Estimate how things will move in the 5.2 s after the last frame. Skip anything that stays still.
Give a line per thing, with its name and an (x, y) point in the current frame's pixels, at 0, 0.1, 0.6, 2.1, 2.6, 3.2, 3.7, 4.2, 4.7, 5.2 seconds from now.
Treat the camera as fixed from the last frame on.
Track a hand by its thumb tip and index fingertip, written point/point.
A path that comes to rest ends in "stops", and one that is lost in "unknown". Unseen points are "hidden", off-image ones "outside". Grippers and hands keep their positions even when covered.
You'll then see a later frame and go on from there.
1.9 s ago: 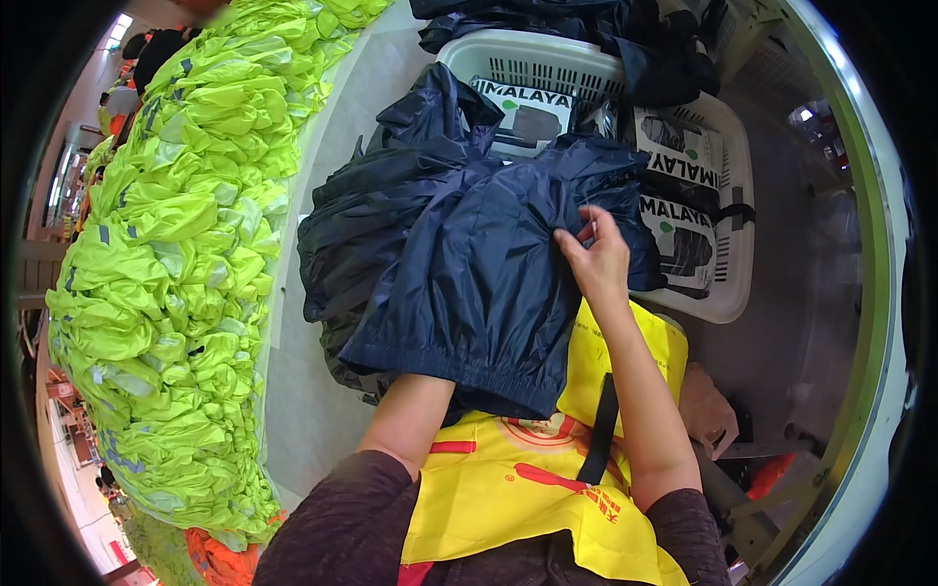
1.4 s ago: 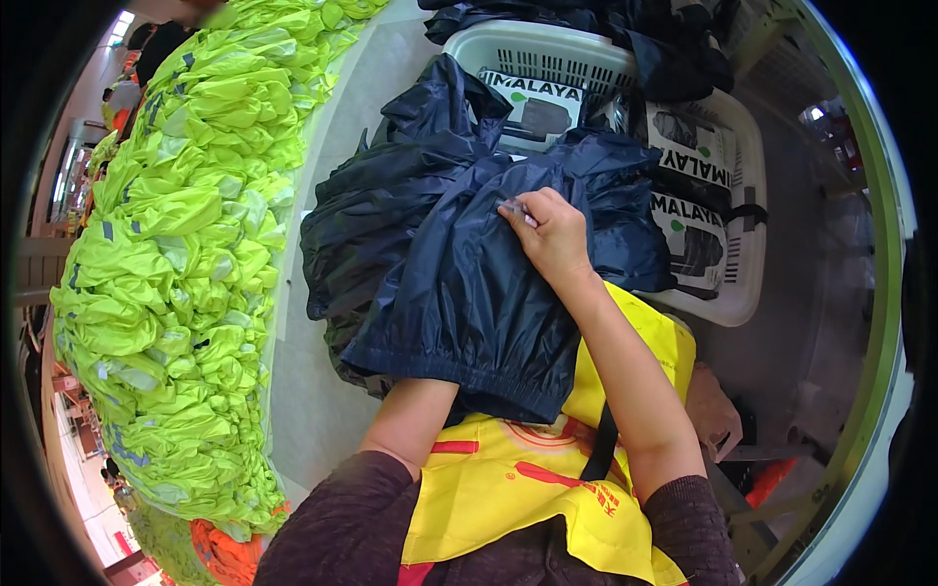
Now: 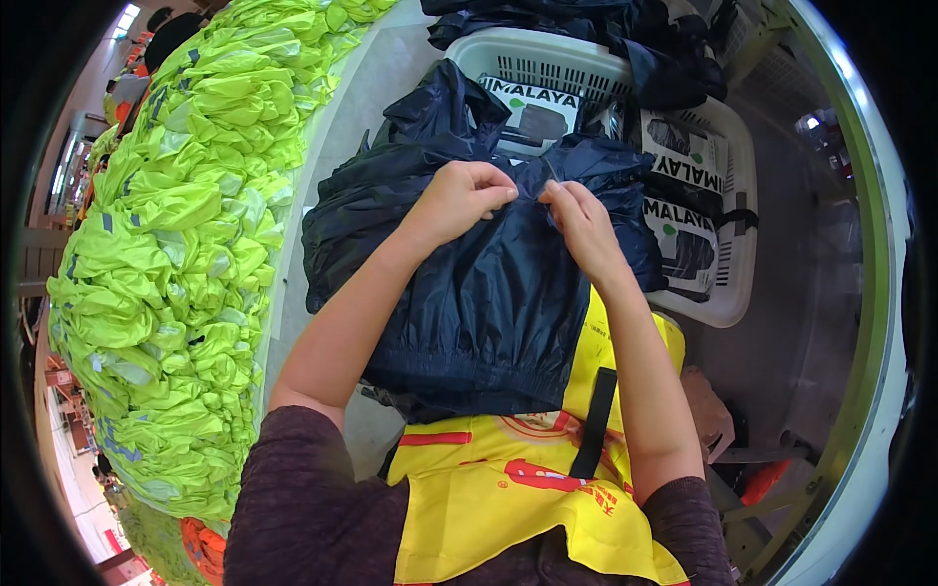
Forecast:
navy rain pants: (481, 286) (482, 286) (482, 295) (413, 254) stops
navy rain pants: (619, 190) (619, 190) (619, 190) (619, 190) (619, 190) (626, 175) (632, 227) (630, 240) (628, 228) (625, 237)
small metal thread snips: (553, 179) (560, 208) (519, 199) (668, 351) (667, 365) (676, 343) (708, 254) (705, 277) (672, 307) (691, 276)
left hand: (512, 192)/(511, 192) (506, 182)/(505, 186) (505, 187)/(503, 184) (324, 142)/(321, 138) (540, 149)/(527, 143) (551, 164)/(565, 168) (566, 245)/(554, 239) (592, 284)/(594, 266) (600, 255)/(597, 223) (603, 302)/(601, 247)
right hand: (546, 190)/(544, 204) (552, 209)/(554, 218) (522, 208)/(545, 212) (661, 359)/(656, 364) (666, 365)/(659, 367) (668, 342)/(664, 344) (687, 247)/(682, 235) (686, 268)/(685, 270) (661, 290)/(657, 296) (669, 276)/(673, 265)

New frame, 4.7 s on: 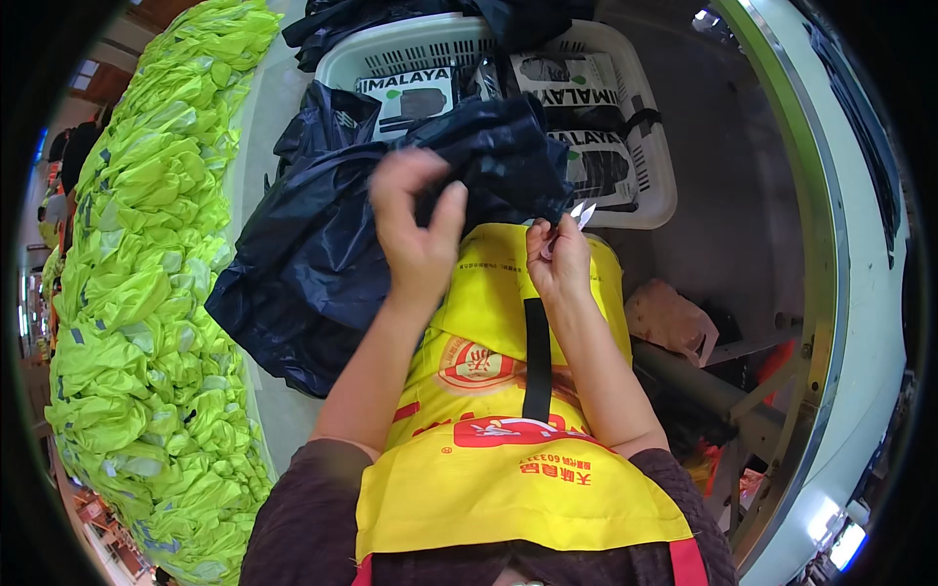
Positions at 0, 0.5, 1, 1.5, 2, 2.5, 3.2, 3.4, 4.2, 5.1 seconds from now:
navy rain pants: (495, 161) (481, 167) (467, 167) (461, 193) (473, 191) (484, 185) (474, 167) (466, 144) (471, 140) (474, 121)
small metal thread snips: (577, 220) (579, 182) (474, 231) (520, 261) (535, 220) (551, 176) (525, 128) (506, 133) (533, 121) (531, 152)
left hand: (453, 190)/(433, 163) (494, 237)/(477, 188) (410, 279)/(411, 258) (410, 261)/(418, 237) (465, 258)/(471, 253) (491, 255)/(458, 252) (499, 237)/(494, 234) (503, 214)/(504, 203) (495, 220)/(494, 210) (497, 188)/(503, 176)
right hand: (559, 208)/(558, 215) (556, 190)/(557, 179) (451, 246)/(442, 230) (522, 264)/(518, 242) (531, 221)/(536, 201) (524, 203)/(526, 204) (497, 145)/(504, 149) (478, 155)/(486, 156) (504, 136)/(510, 143) (492, 161)/(482, 154)

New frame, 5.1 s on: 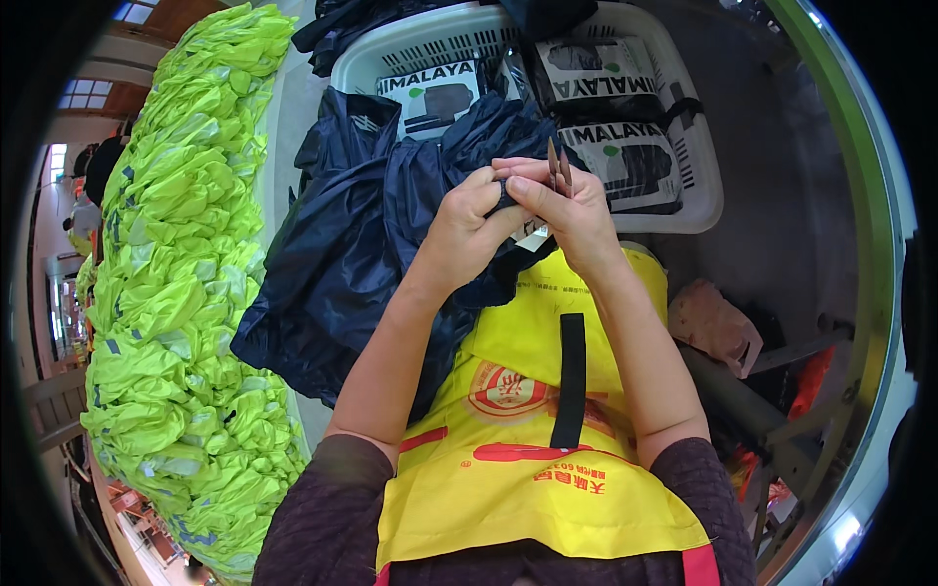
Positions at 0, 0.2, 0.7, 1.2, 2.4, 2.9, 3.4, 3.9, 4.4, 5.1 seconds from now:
navy rain pants: (487, 139) (493, 144) (503, 160) (501, 157) (495, 164) (493, 159) (508, 166) (511, 164) (508, 166) (503, 157)
small metal thread snips: (558, 168) (542, 194) (602, 178) (533, 211) (526, 214) (547, 180) (533, 201) (517, 222) (520, 222) (553, 196)
left hand: (523, 210)/(528, 194) (527, 213)/(525, 208) (520, 219)/(518, 218) (524, 233)/(529, 225) (531, 250)/(531, 241) (532, 243)/(530, 229) (521, 250)/(522, 242) stops
right hand: (513, 182)/(502, 173) (513, 178)/(514, 170) (612, 153)/(584, 194) (548, 216)/(552, 224) (539, 216)/(544, 227) (517, 198)/(519, 196) (563, 208)/(554, 223) (530, 226)/(547, 235) (540, 224)/(546, 238) (520, 196)/(529, 206)

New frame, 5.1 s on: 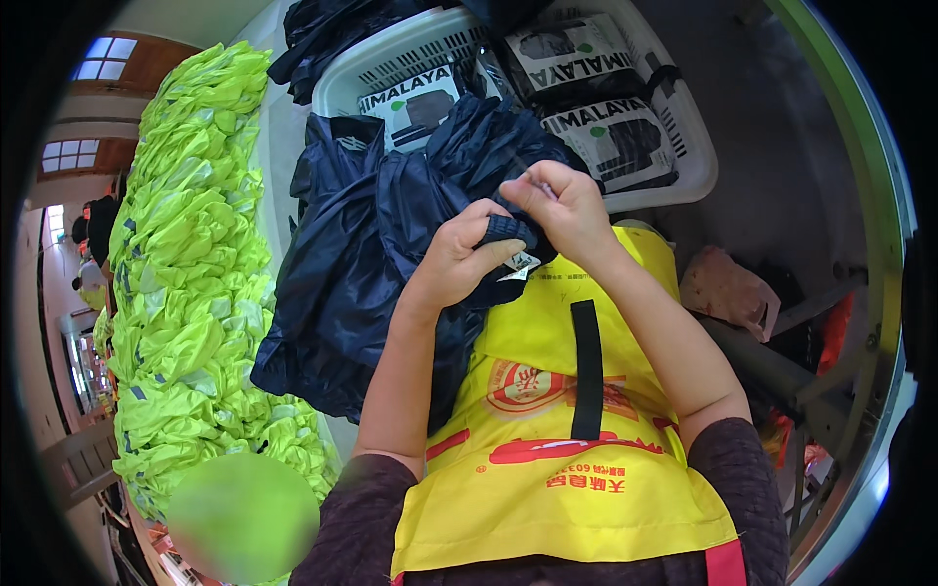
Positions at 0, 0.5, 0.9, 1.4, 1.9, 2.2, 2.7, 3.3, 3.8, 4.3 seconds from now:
navy rain pants: (484, 154) (490, 164) (492, 166) (488, 168) (474, 196) (461, 216) (463, 222) (475, 220) (483, 222) (509, 201)
small metal thread snips: (539, 185) (525, 220) (546, 211) (573, 199) (602, 187) (586, 280) (546, 310) (563, 205) (548, 194) (625, 201)
left hand: (517, 248)/(519, 239) (517, 252)/(515, 244) (515, 258)/(515, 249) (495, 265)/(490, 234) (477, 279)/(460, 259) (400, 229)/(390, 220) (441, 217)/(444, 177) (487, 218)/(466, 184) (485, 228)/(444, 182) (444, 216)/(420, 137)
right hand: (507, 190)/(518, 199) (536, 217)/(549, 236) (537, 195)/(553, 223) (512, 216)/(506, 199) (555, 203)/(563, 189) (559, 271)/(558, 258) (501, 323)/(504, 294) (507, 228)/(511, 226) (501, 206)/(507, 211) (601, 228)/(599, 217)

